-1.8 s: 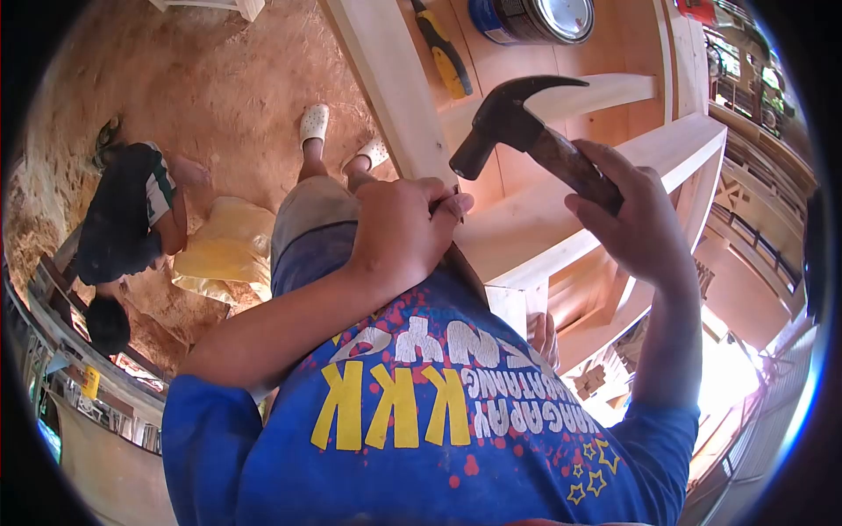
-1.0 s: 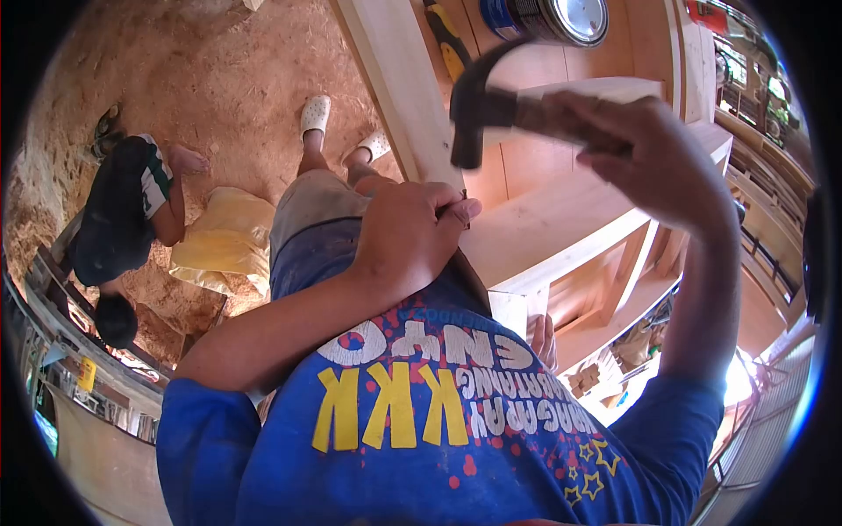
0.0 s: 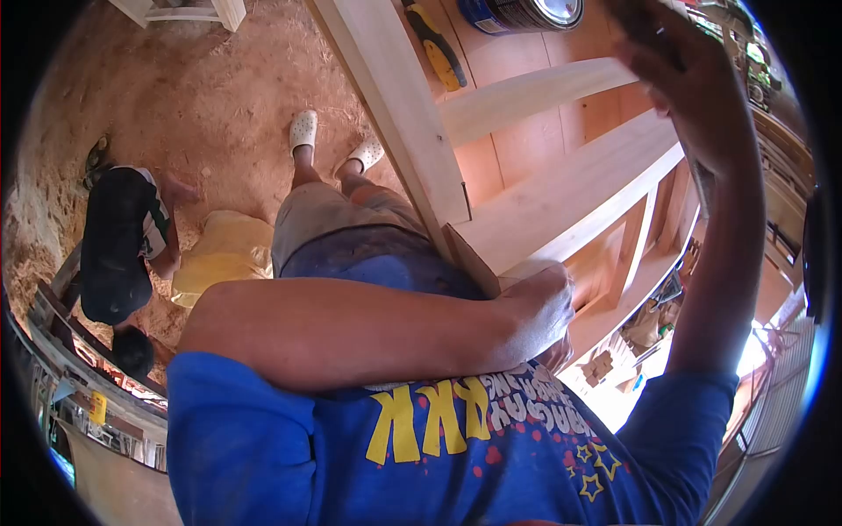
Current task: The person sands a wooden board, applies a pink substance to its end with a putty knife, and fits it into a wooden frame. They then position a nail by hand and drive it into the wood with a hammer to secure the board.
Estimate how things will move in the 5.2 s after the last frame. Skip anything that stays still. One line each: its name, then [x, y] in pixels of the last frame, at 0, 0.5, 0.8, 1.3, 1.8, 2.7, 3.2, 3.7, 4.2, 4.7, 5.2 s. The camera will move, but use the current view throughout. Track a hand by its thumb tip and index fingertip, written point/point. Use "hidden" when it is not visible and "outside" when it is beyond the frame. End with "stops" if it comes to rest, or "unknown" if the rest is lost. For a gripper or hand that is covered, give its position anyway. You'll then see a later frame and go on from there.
claw hammer with wooden handle: [642, 20] [653, 15] [579, 8] [654, 35] [501, 167] [503, 192] [641, 75] [709, 165] [594, 370] [322, 359] [289, 397]
left hand: [517, 335]/[519, 324] [522, 326]/[518, 322] [517, 324]/[514, 322] [519, 327]/[515, 324] [511, 349]/[505, 347] [507, 351]/[507, 345] [523, 350]/[523, 338] [536, 338]/[537, 329] [473, 191]/[481, 219] [591, 349]/[582, 363] [491, 408]/[490, 406]
right hand: [611, 78]/[594, 9] [623, 63]/[610, 6] [594, 49]/outside [608, 30]/[600, 2] [564, 151]/[517, 97] [572, 210]/[527, 151] [609, 122]/[608, 50] [674, 201]/[706, 143] [561, 381]/[588, 376] [292, 357]/[309, 353] [271, 394]/[280, 381]

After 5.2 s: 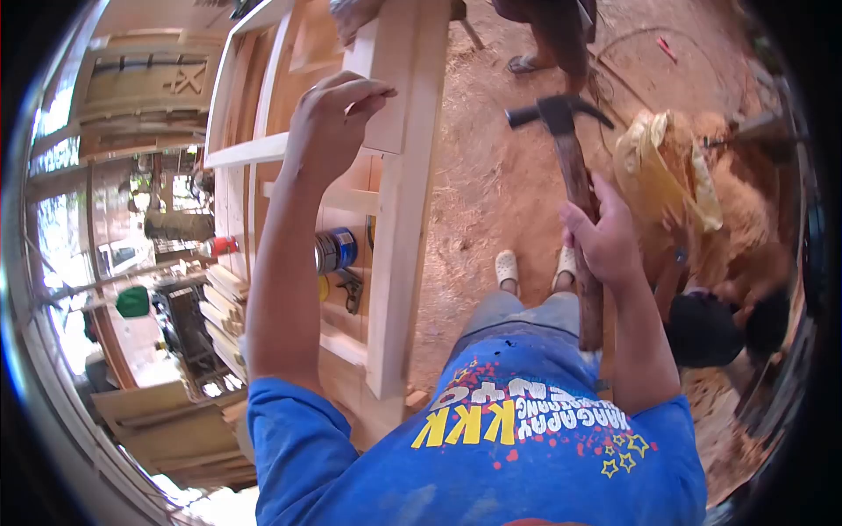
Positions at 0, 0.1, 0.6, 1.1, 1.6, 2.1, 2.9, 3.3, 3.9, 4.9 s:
claw hammer with wooden handle: [572, 171] [561, 170] [511, 206] [579, 263] hidden hidden [605, 90] [605, 75] [604, 52] hidden
thin metal nail: [391, 93] [415, 101] [413, 130] hidden hidden hidden hidden hidden hidden hidden
left hand: [381, 99]/[386, 86] [409, 107]/[414, 100] [407, 129]/[405, 130] [407, 103]/[419, 96] [407, 98]/[422, 81] [362, 61]/[362, 44] outside outside outside outside
right hand: [564, 200]/[568, 184] [544, 218]/[543, 210] [493, 246]/[499, 245] [587, 300]/[596, 294] [597, 196]/[602, 191] [426, 19]/[414, 20] [619, 113]/[614, 113] [636, 118]/[634, 114] [607, 67]/[613, 70] [610, 71]/[609, 73]

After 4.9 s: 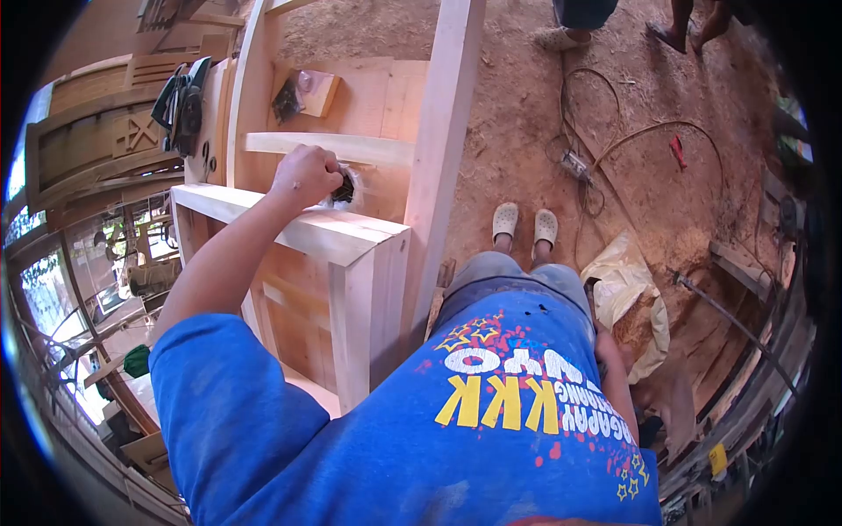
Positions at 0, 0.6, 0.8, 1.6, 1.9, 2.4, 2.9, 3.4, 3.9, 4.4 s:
claw hammer with wooden handle: hidden [604, 289] [608, 274] [571, 223] [537, 319] [485, 449] [480, 446] [475, 456] [454, 458] [438, 449]
thin metal nail: hidden hidden hidden hidden hidden [330, 428] [331, 424] [328, 420] [401, 446] [399, 434]
left hand: [335, 176]/[332, 174] [324, 178]/[319, 177] [270, 155]/[276, 153] [302, 432]/[305, 423] [319, 425]/[321, 421] [331, 429]/[330, 424] [335, 425]/[329, 420] [333, 421]/[329, 415] [397, 448]/[396, 442] [396, 438]/[393, 432]
right hand: [579, 335]/[582, 318] [594, 321]/[598, 305] [602, 315]/[608, 300] [580, 252]/[580, 220] [528, 346]/[538, 340] [475, 453]/[483, 450] [474, 459]/[479, 457] [462, 466]/[469, 464] [440, 468]/[446, 466] [425, 463]/[429, 459]

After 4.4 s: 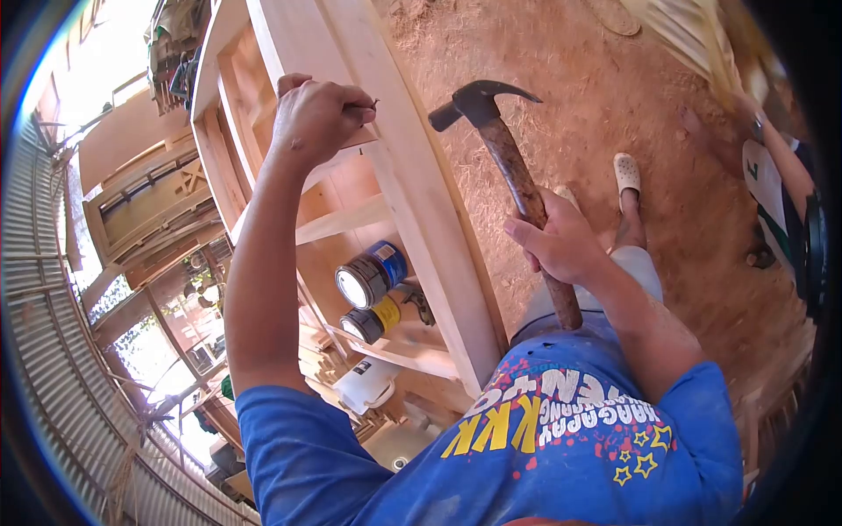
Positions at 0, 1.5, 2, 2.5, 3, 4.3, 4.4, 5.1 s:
claw hammer with wooden handle: [508, 160] [490, 136] [448, 133] [467, 138] [569, 94] [558, 122] [424, 169] [527, 127]
thin metal nail: [371, 104] [364, 127] stops
left hand: [367, 112]/[363, 110] [311, 87]/[305, 87] [310, 93]/[314, 95] [313, 91]/[315, 92] [311, 91]/[317, 96] [308, 99]/[313, 106] stops
right hand: [507, 227]/[518, 220] [479, 199]/[491, 193] [452, 194]/[462, 189] [470, 194]/[475, 191] [524, 143]/[529, 151] [488, 164]/[488, 174] [427, 222]/[431, 229] [504, 199]/[518, 191]

